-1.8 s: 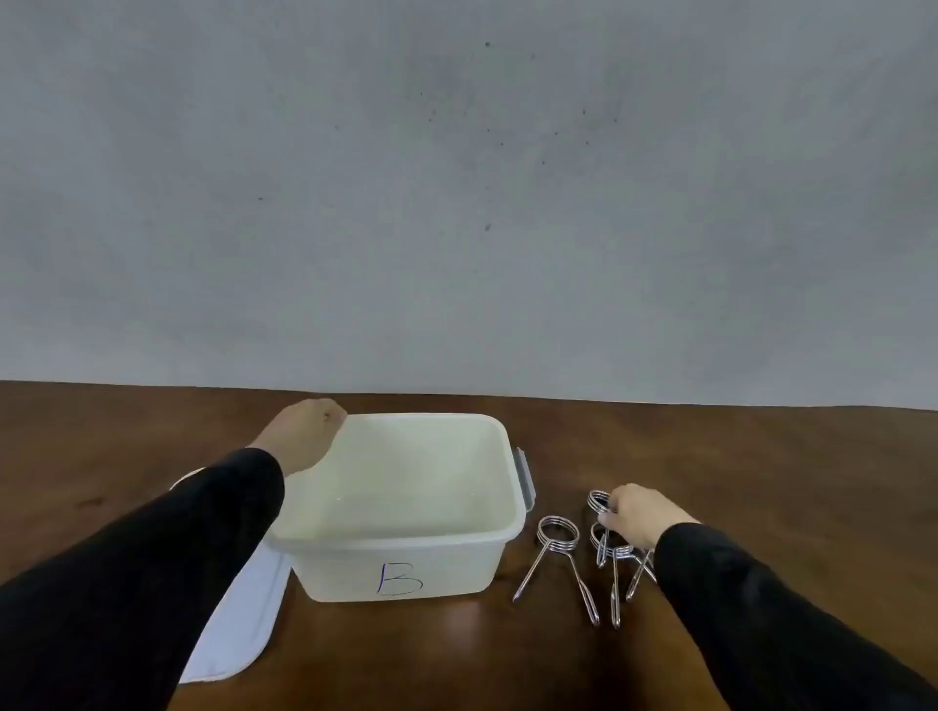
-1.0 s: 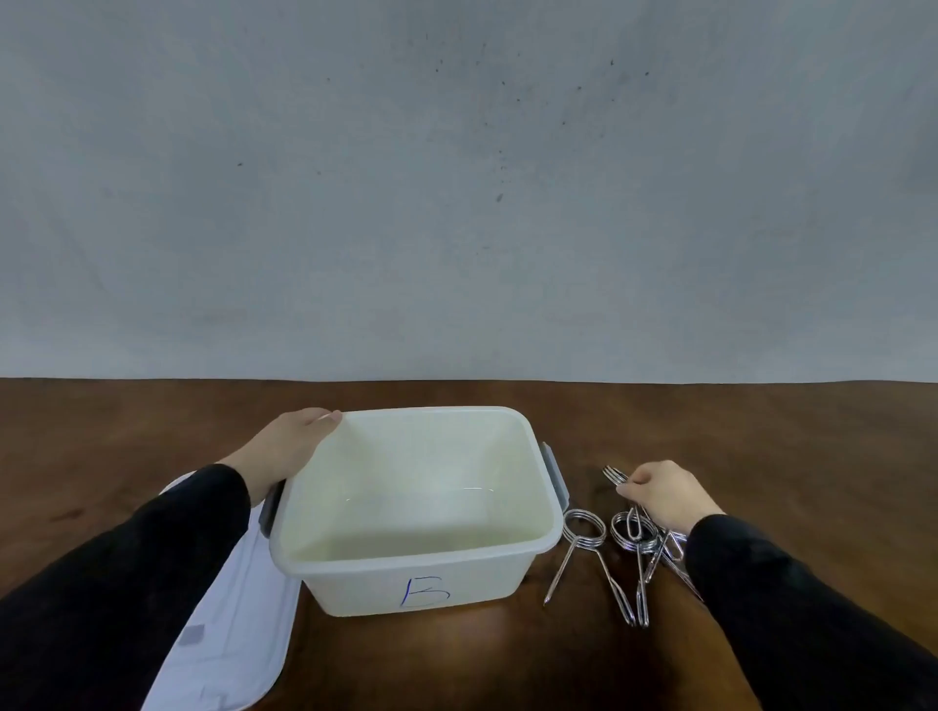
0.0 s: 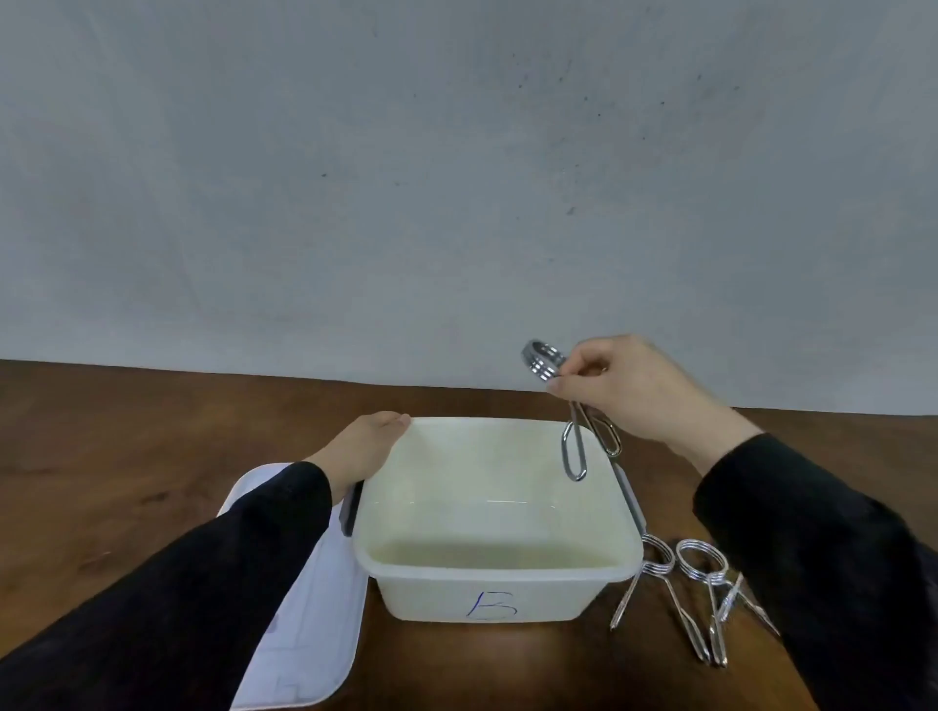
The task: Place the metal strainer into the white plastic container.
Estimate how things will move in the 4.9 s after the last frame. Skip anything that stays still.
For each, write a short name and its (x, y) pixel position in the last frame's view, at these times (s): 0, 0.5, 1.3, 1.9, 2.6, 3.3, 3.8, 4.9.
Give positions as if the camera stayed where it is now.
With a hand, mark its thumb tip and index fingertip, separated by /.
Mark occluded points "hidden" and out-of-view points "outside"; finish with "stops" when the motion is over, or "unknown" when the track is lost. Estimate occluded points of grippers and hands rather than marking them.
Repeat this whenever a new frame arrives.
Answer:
metal spring coil clip: (569, 396) (414, 526) (415, 537) stops
metal spring coil clip: (745, 575) (745, 575) (745, 575) (736, 560) (697, 416) (408, 525) (413, 525) (420, 526)
left hand: (407, 414)/(415, 428) (398, 414)/(408, 435) (405, 416)/(406, 440) (404, 416)/(412, 437) (405, 416)/(410, 442) (396, 417)/(400, 446) (397, 417)/(400, 445) (403, 417)/(408, 441)
right hand: (546, 385)/(564, 395) (410, 526)/(418, 507) (709, 500)/(727, 508) (732, 555)/(745, 560) (686, 409)/(688, 419) (401, 518)/(403, 491) (396, 531)/(405, 498) (683, 565)/(708, 523)

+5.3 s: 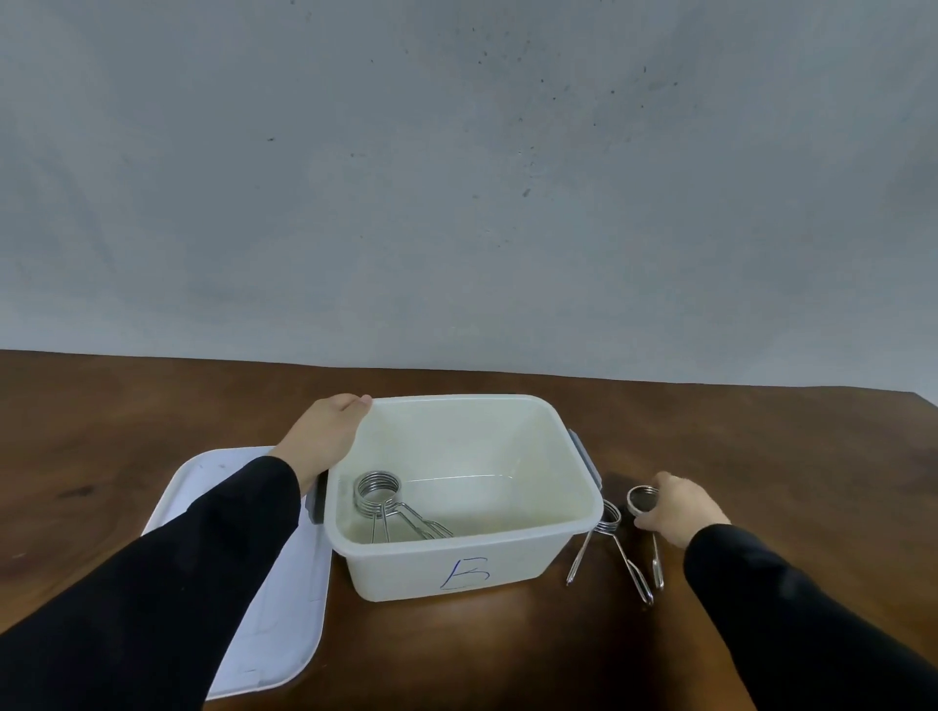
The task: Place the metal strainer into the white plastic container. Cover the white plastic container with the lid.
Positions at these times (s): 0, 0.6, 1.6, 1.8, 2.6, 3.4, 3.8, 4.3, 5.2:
metal spring coil clip: (651, 517) (481, 454) (487, 500) stops
metal spring coil clip: (607, 531) (607, 531) (607, 531) (603, 526) (535, 384) (487, 492) stops
white plastic lid: (271, 582) (271, 582) (271, 582) (271, 582) (271, 582) (271, 582) (271, 582) (217, 563) (442, 378)
left hand: (368, 393)/(372, 414) (361, 394)/(363, 425) (363, 392)/(368, 422) (365, 392)/(365, 421) (367, 393)/(359, 428) (365, 394)/(358, 429) (342, 382)/(354, 412) (327, 640)/(308, 649) (163, 340)/(229, 358)
right hand: (638, 522)/(657, 497) (466, 458)/(491, 450) (592, 420)/(605, 439) (595, 515)/(600, 517) (503, 376)/(523, 375) (466, 484)/(493, 469) (471, 402)/(503, 432) (381, 599)/(435, 633) (560, 384)/(604, 328)

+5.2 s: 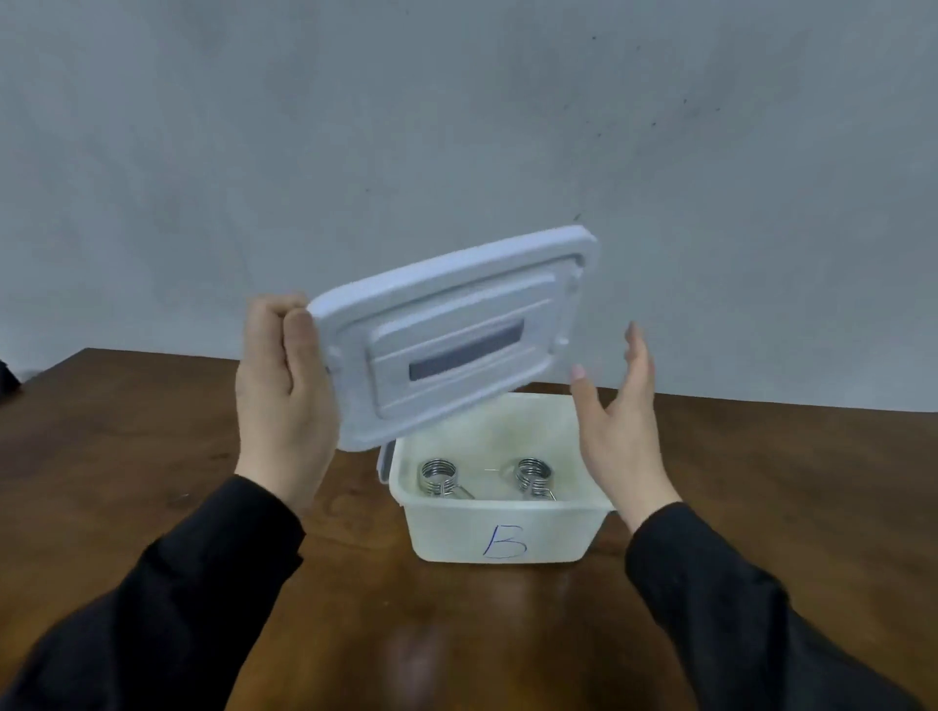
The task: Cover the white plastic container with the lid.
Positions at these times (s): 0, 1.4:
white plastic lid: (457, 340) (505, 450)
left hand: (295, 311)/(329, 323) (442, 446)/(432, 445)
right hand: (574, 368)/(619, 324) (598, 439)/(597, 452)

